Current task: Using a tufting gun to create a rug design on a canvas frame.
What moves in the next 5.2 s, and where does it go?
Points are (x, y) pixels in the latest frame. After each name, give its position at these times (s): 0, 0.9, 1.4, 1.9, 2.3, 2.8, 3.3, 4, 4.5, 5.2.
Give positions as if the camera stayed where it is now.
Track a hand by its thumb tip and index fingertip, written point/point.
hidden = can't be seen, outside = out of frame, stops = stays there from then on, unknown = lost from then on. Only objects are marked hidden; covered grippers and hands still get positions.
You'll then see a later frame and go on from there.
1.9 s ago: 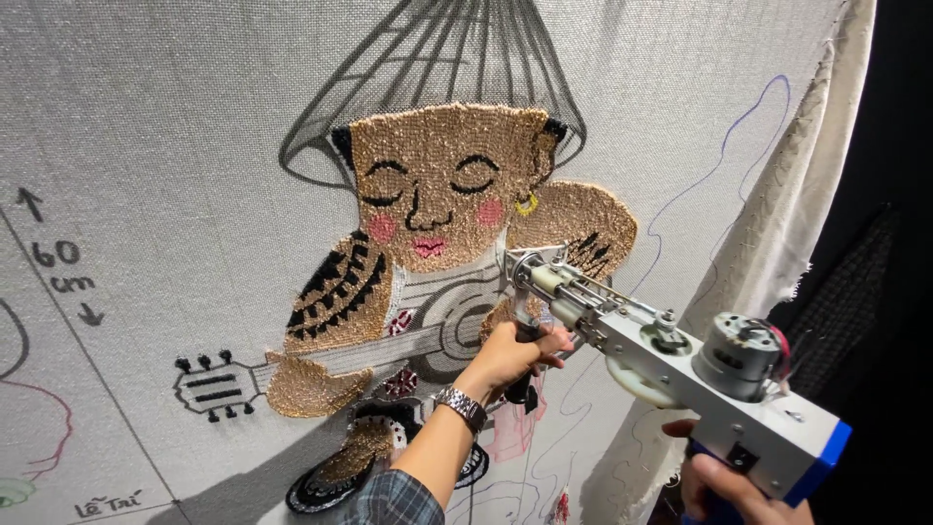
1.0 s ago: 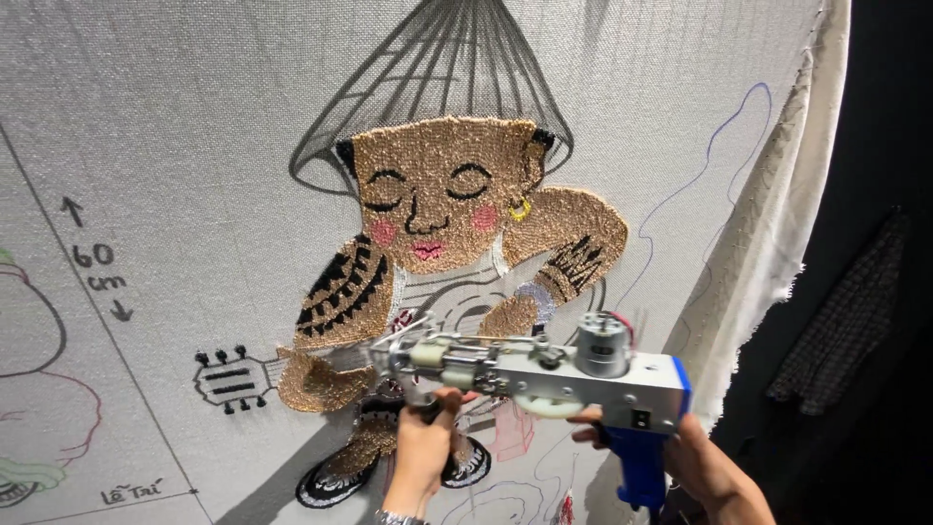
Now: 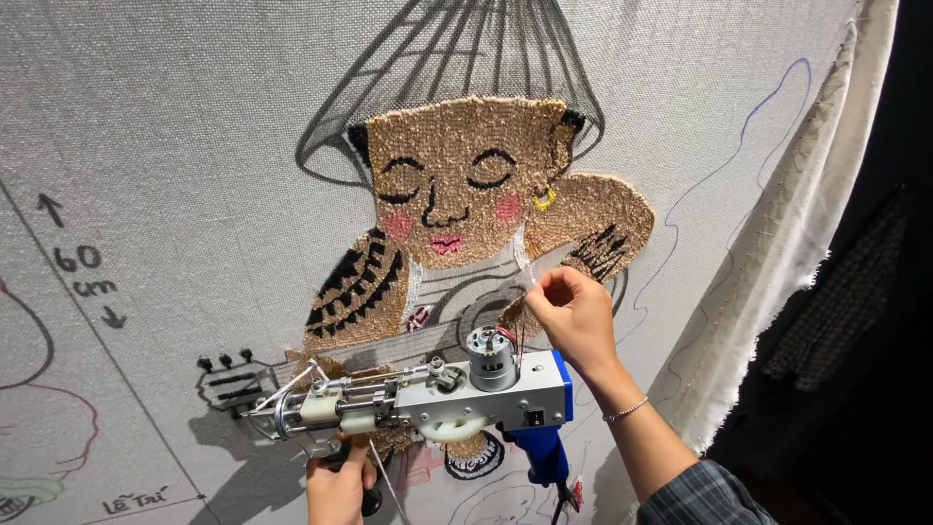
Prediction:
loose white yarn strand: (529, 280) (518, 262) (522, 269) (521, 269) (515, 265) (515, 271) (519, 274) (518, 268) stops
right hand: (534, 285)/(538, 291) (515, 270)/(521, 271) (530, 274)/(534, 272) (524, 276)/(529, 275) (514, 274)/(521, 272) (518, 280)/(525, 278) (516, 280)/(522, 280) (515, 276)/(520, 275) stops

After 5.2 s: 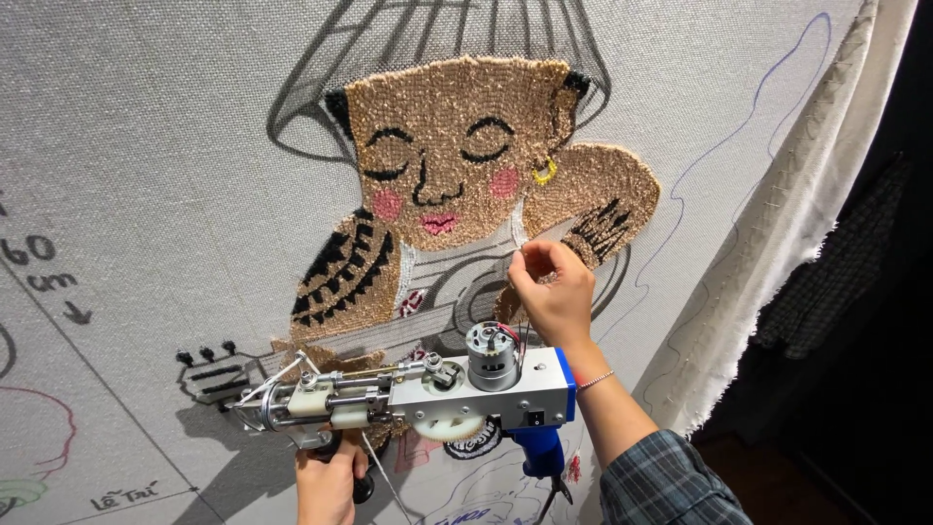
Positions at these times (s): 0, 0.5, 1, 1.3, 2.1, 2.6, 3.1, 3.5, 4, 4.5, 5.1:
silver and blue tufting gun: (439, 395) (439, 398) (444, 408) (438, 410) (463, 413) (482, 416) (606, 398) (692, 410) (739, 404) (743, 378) (732, 371)
loose white yarn strand: (519, 248) (531, 273) (525, 253) (540, 272) (542, 275) hidden hidden hidden hidden hidden hidden
left hand: (355, 428)/(354, 428) (355, 438)/(352, 430) (355, 443)/(352, 441) (352, 453)/(348, 449) (375, 454)/(373, 449) (397, 457)/(395, 454) (492, 421)/(494, 419) (581, 406)/(578, 407) (607, 390)/(588, 372) (544, 296)/(527, 240) (556, 312)/(543, 246)
right hand: (518, 256)/(525, 254) (539, 277)/(545, 275) (523, 258)/(528, 258) (543, 279)/(550, 280) (543, 286)/(551, 273) (578, 350)/(565, 344) (717, 466)/(652, 448) (777, 472)/(712, 464) (822, 467)/(750, 438) (840, 469)/(753, 446) (834, 459)/(738, 439)

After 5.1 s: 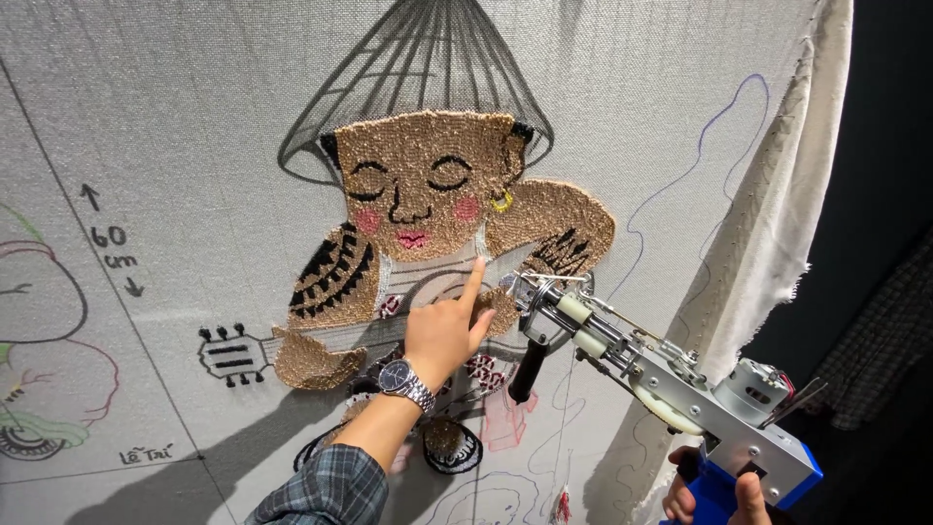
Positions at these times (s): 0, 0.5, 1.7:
silver and blue tufting gun: (671, 388) (666, 393) (604, 427)
left hand: (491, 314)/(479, 257) (514, 367)/(513, 340) (502, 413)/(500, 418)
right hand: (755, 473)/(677, 455) (743, 471)/(672, 459) (699, 484)/(650, 446)

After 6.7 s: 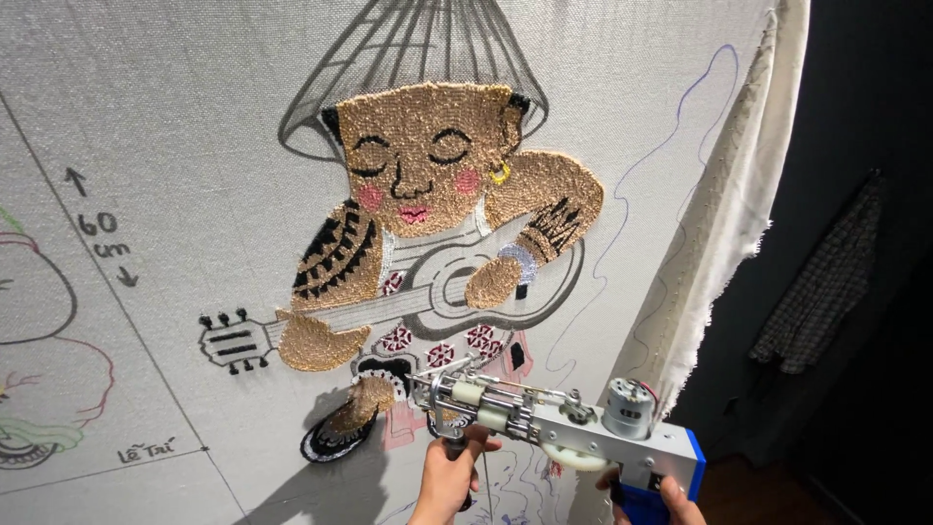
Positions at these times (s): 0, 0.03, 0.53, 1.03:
silver and blue tufting gun: (571, 435) (566, 425) (441, 400) (377, 422)
left hand: (482, 437)/(491, 437) (478, 436)/(487, 435) (364, 445)/(368, 443) (301, 478)/(300, 464)
right hand: (669, 463)/(631, 433) (669, 463)/(631, 433) (538, 314)/(522, 326) (486, 317)/(491, 319)

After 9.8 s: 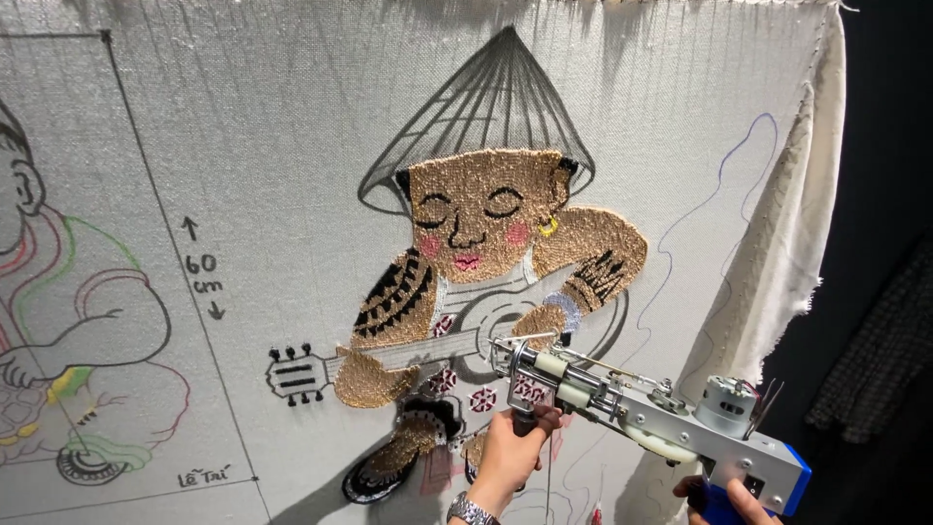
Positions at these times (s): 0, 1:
silver and blue tufting gun: (663, 423) (650, 409)

